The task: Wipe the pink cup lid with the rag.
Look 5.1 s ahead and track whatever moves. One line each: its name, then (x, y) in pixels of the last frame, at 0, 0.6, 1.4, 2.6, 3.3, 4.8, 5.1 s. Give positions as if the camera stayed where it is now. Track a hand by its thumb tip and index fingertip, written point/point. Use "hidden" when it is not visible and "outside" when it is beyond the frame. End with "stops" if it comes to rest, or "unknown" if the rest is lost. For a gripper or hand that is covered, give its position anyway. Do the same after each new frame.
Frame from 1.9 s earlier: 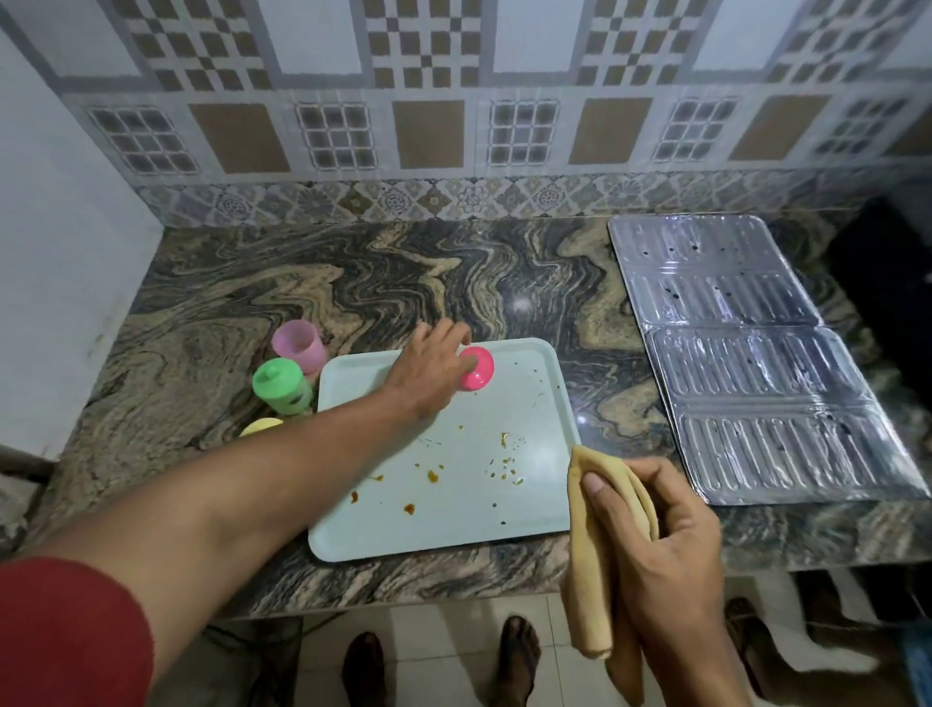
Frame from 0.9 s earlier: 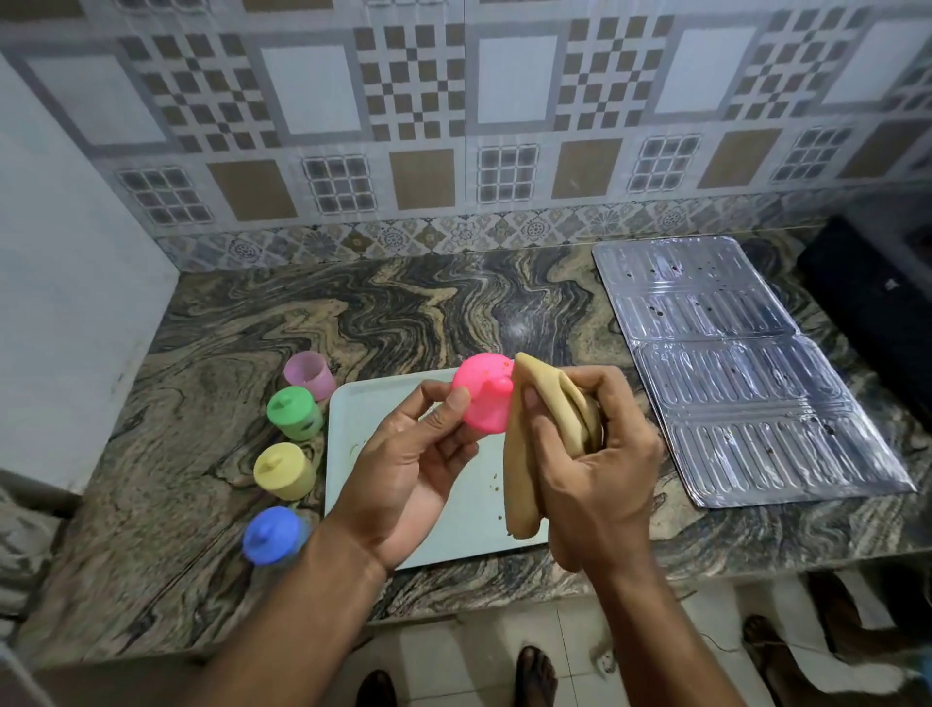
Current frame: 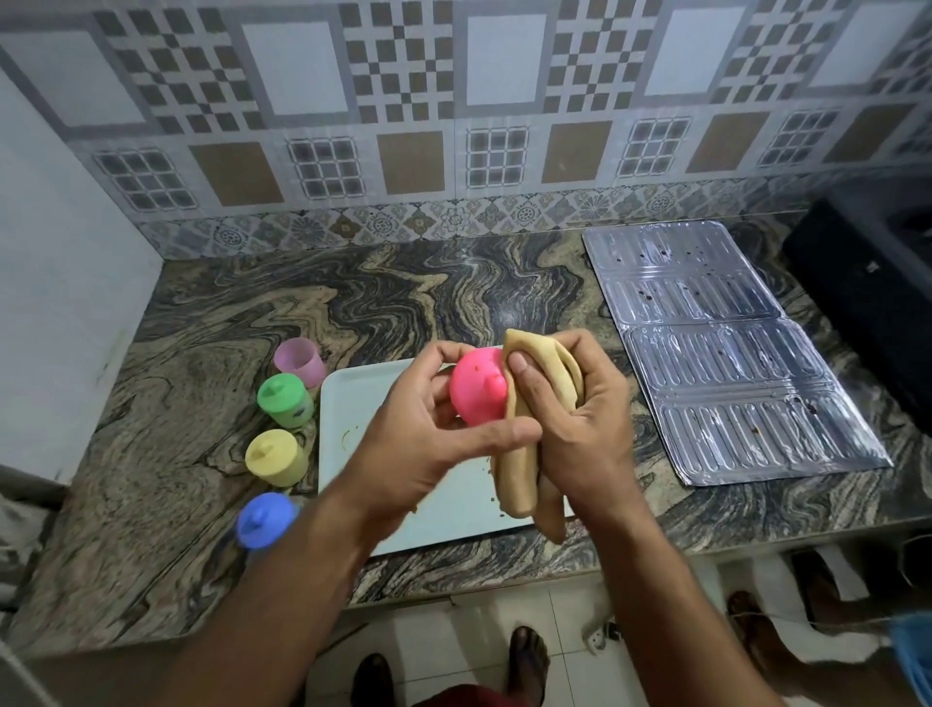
pink cup lid: (481, 386) (492, 403) (468, 404) (456, 374) (464, 394) (445, 398) (446, 372)
yellow rag: (533, 411) (542, 419) (562, 418) (540, 420) (555, 375) (513, 417) (494, 409)
left hand: (532, 433)/(499, 373) (491, 414)/(498, 381) (458, 418)/(465, 378) (441, 388)/(451, 354) (446, 410)/(459, 370) (438, 389)/(455, 365) (440, 393)/(450, 353)
right hand: (514, 360)/(523, 360) (526, 383)/(539, 365) (538, 363)/(557, 373) (533, 381)/(553, 379) (545, 322)/(573, 342) (493, 369)/(514, 369) (494, 368)/(519, 369)

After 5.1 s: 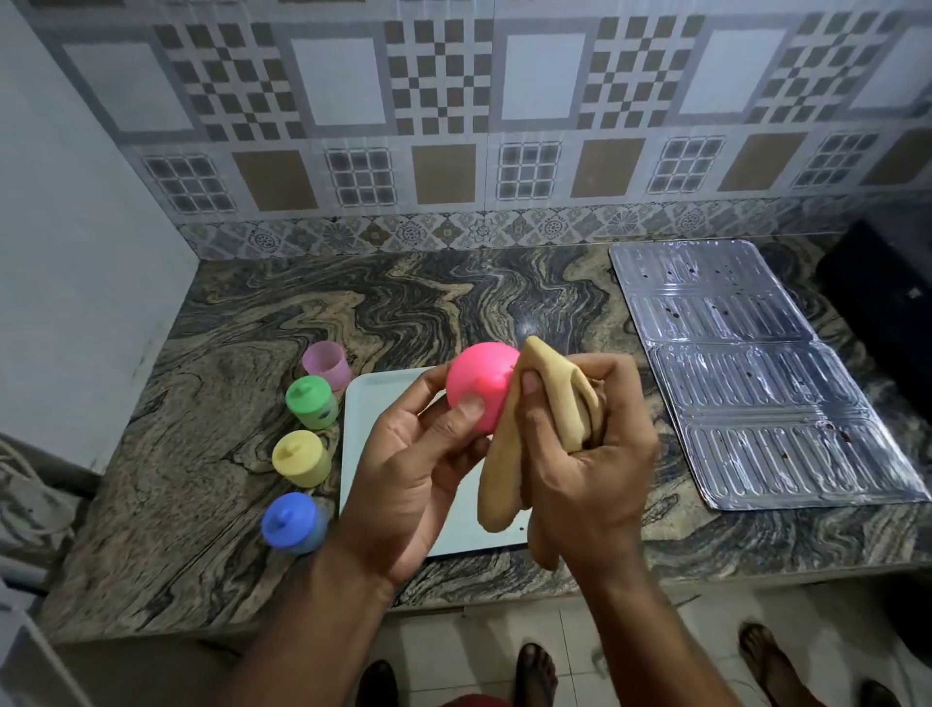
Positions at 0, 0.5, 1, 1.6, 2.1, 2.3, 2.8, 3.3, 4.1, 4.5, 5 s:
pink cup lid: (484, 383) (511, 474) (498, 439) (455, 397) (468, 408) (447, 393) (477, 393) (475, 404) (455, 403) (324, 337) (322, 351)
yellow rag: (532, 423) (543, 403) (554, 405) (554, 448) (573, 397) (561, 421) (527, 422) (563, 408) (507, 447) (501, 444) (490, 450)
left hand: (478, 404)/(487, 364) (503, 465)/(529, 449) (494, 427)/(511, 409) (443, 395)/(460, 374) (455, 422)/(470, 400) (449, 414)/(442, 381) (505, 430)/(466, 427) (458, 412)/(462, 375) (453, 406)/(434, 404) (319, 341)/(309, 337) (322, 353)/(314, 347)
right hand: (532, 382)/(558, 384) (508, 364)/(530, 362) (528, 357)/(553, 358) (532, 400)/(557, 398) (557, 339)/(577, 354) (554, 366)/(574, 375) (521, 366)/(540, 378) (538, 357)/(555, 360) (478, 410)/(510, 413) (482, 413)/(505, 417) (471, 428)/(488, 423)

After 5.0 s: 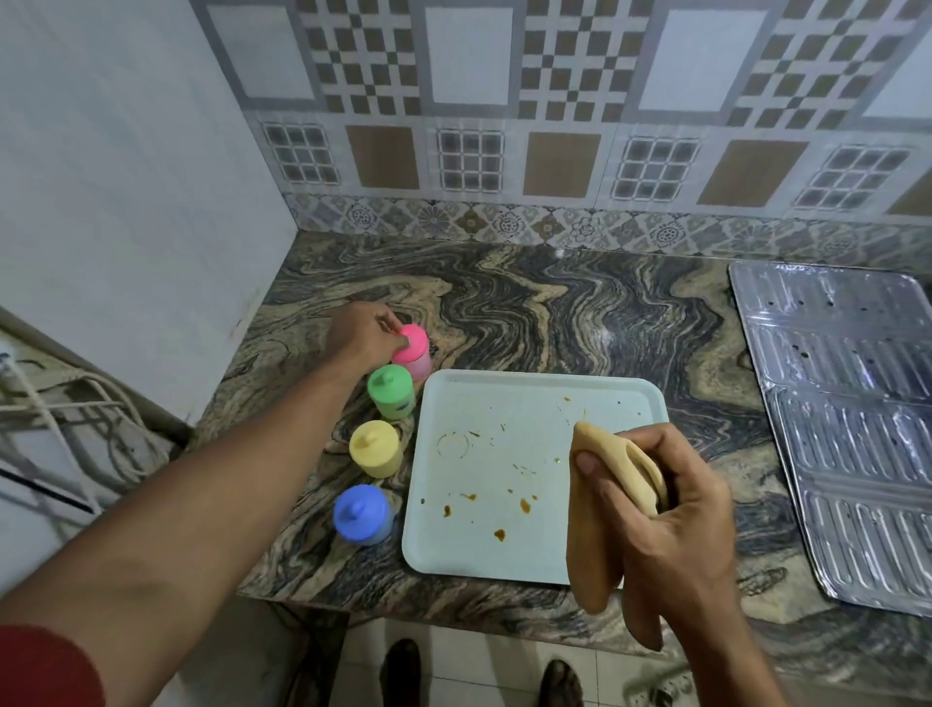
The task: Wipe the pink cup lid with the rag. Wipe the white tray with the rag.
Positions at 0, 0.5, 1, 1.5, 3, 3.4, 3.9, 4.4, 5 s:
yellow rag: (603, 503) (595, 506) (606, 498) (471, 486) (451, 389) (518, 390) (505, 546) (516, 396) (582, 408)
left hand: (408, 344)/(402, 337) (409, 350)/(404, 340) (421, 362)/(423, 349) (457, 587)/(460, 576) (465, 572)/(464, 558) (464, 571)/(464, 560) (503, 589)/(495, 570) (513, 579)/(507, 567) (527, 588)/(524, 561)
right hand: (582, 471)/(604, 471) (571, 474)/(590, 474) (599, 460)/(594, 442) (469, 478)/(455, 457) (455, 397)/(446, 378) (524, 397)/(518, 380) (516, 557)/(504, 537) (527, 406)/(511, 392) (584, 411)/(584, 392)

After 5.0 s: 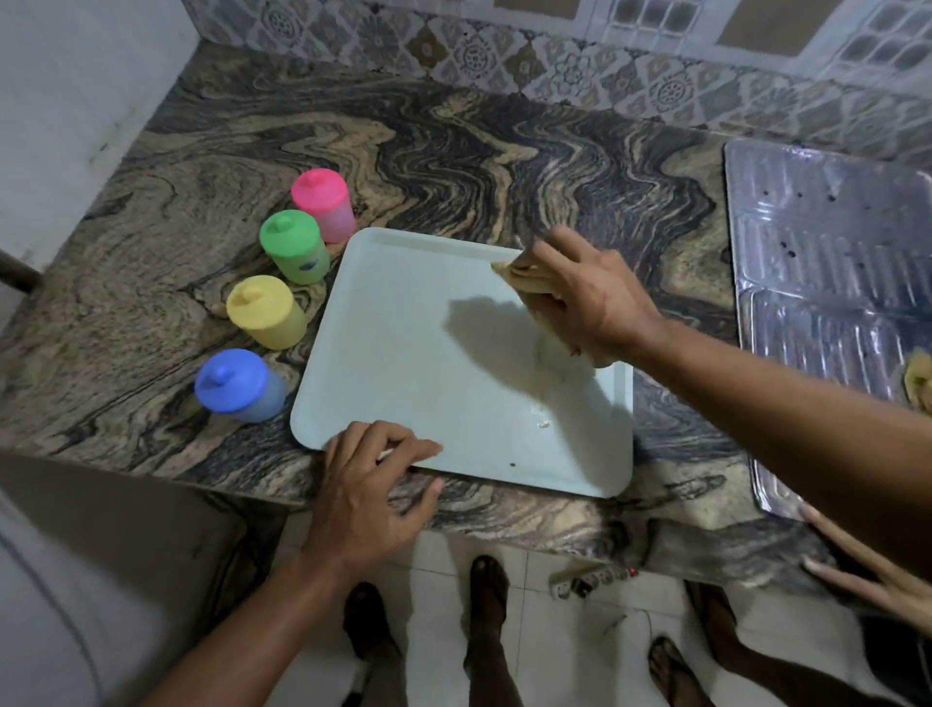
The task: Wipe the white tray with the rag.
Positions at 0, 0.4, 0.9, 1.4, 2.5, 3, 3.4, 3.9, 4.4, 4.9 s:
yellow rag: (527, 281) (488, 454) (521, 436) (536, 274) (466, 299) (430, 248) (616, 285) (372, 287) (611, 350) (354, 332)
left hand: (435, 480)/(435, 451) (479, 482)/(459, 469) (488, 478)/(493, 457) (494, 478)/(497, 462) (469, 481)/(484, 451) (429, 466)/(432, 446) (431, 468)/(433, 444) (417, 454)/(414, 457) (421, 464)/(424, 449) (358, 455)/(362, 443)
right hand: (528, 284)/(532, 262) (500, 463)/(488, 440) (540, 439)/(522, 420) (557, 284)/(544, 262) (455, 292)/(462, 268) (439, 247)/(432, 233) (616, 281)/(616, 271) (380, 267)/(382, 259) (617, 336)/(632, 325) (361, 329)/(369, 318)

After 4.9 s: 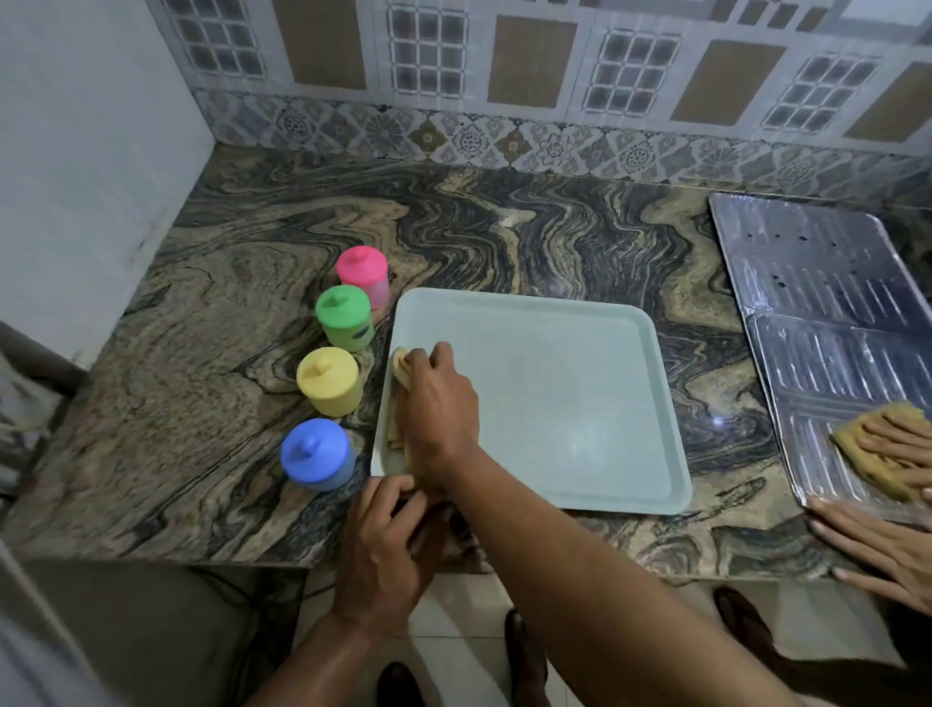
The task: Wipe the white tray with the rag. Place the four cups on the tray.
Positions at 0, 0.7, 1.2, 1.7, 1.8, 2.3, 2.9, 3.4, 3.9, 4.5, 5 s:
yellow lidded cup: (331, 380) (331, 380) (331, 380) (331, 380) (331, 380) (331, 380) (331, 380) (349, 364) (616, 316) (640, 326) (638, 327)
blue lidded cup: (317, 455) (317, 455) (317, 455) (317, 455) (317, 455) (317, 455) (317, 455) (310, 420) (538, 325) (577, 316) (574, 318)
yellow rag: (400, 391) (587, 419) (457, 413) (642, 438) (674, 437) (724, 436) (748, 461) stops
left hand: (440, 507)/(437, 495) (442, 504)/(427, 499) (430, 504)/(426, 495) (432, 505)/(424, 498) (432, 505)/(422, 496) (450, 508)/(434, 482) (355, 479)/(294, 429) (339, 436)/(301, 386) (549, 350)/(537, 302) (586, 342)/(577, 281) (358, 323)/(325, 272)
right hand: (416, 386)/(421, 375) (592, 394)/(604, 394) (468, 421)/(479, 400) (649, 434)/(667, 420) (680, 425)/(700, 414) (711, 428)/(735, 410) (371, 416)/(372, 362) (345, 394)/(358, 340) (607, 340)/(629, 302) (626, 347)/(669, 297) (448, 273)/(463, 240)

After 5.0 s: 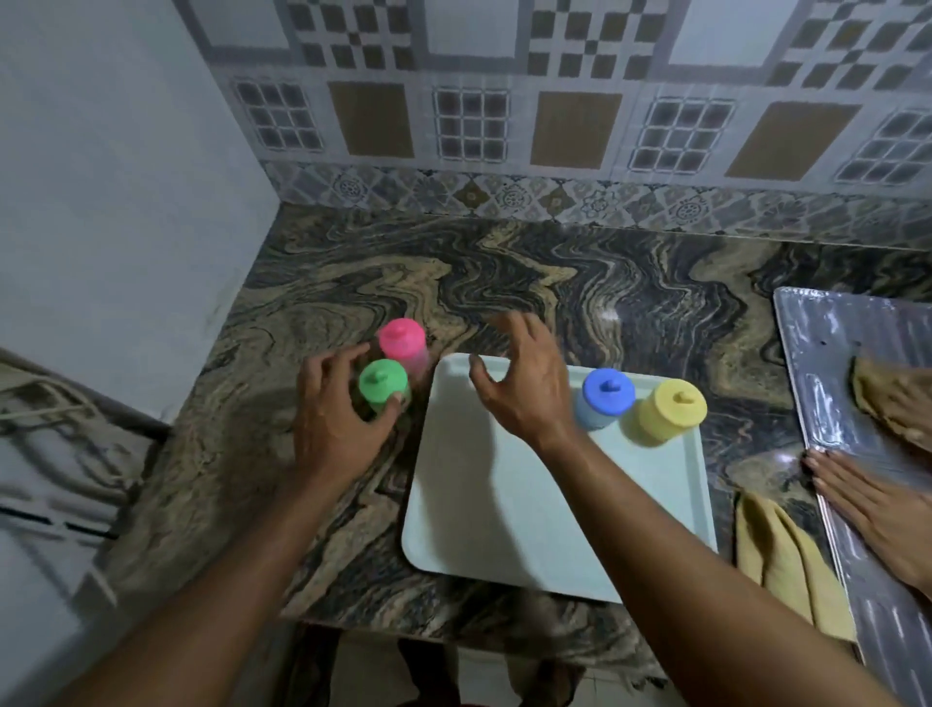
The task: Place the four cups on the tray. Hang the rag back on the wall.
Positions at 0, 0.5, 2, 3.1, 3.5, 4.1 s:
pink cup lid: (400, 337) (402, 332) (538, 230) stops
translucent pink cup: (409, 359) (407, 351) (535, 251) stops
green lidded cup: (383, 385) (382, 380) (477, 233) stops
white plastic tray: (561, 478) (561, 478) (549, 475) (556, 308) stops
yellow rag: (789, 566) (789, 566) (789, 566) (789, 566) (789, 566) (768, 573)
left hand: (392, 402)/(363, 356) (397, 401)/(377, 354) (422, 499)/(414, 466) (441, 325)/(438, 307) (468, 313)/(459, 293) (745, 481)/(774, 469)
right hand: (475, 361)/(492, 326) (395, 348)/(403, 308) (707, 526)/(720, 508) (671, 344)/(666, 339) (698, 322)/(705, 318) (812, 512)/(808, 509)

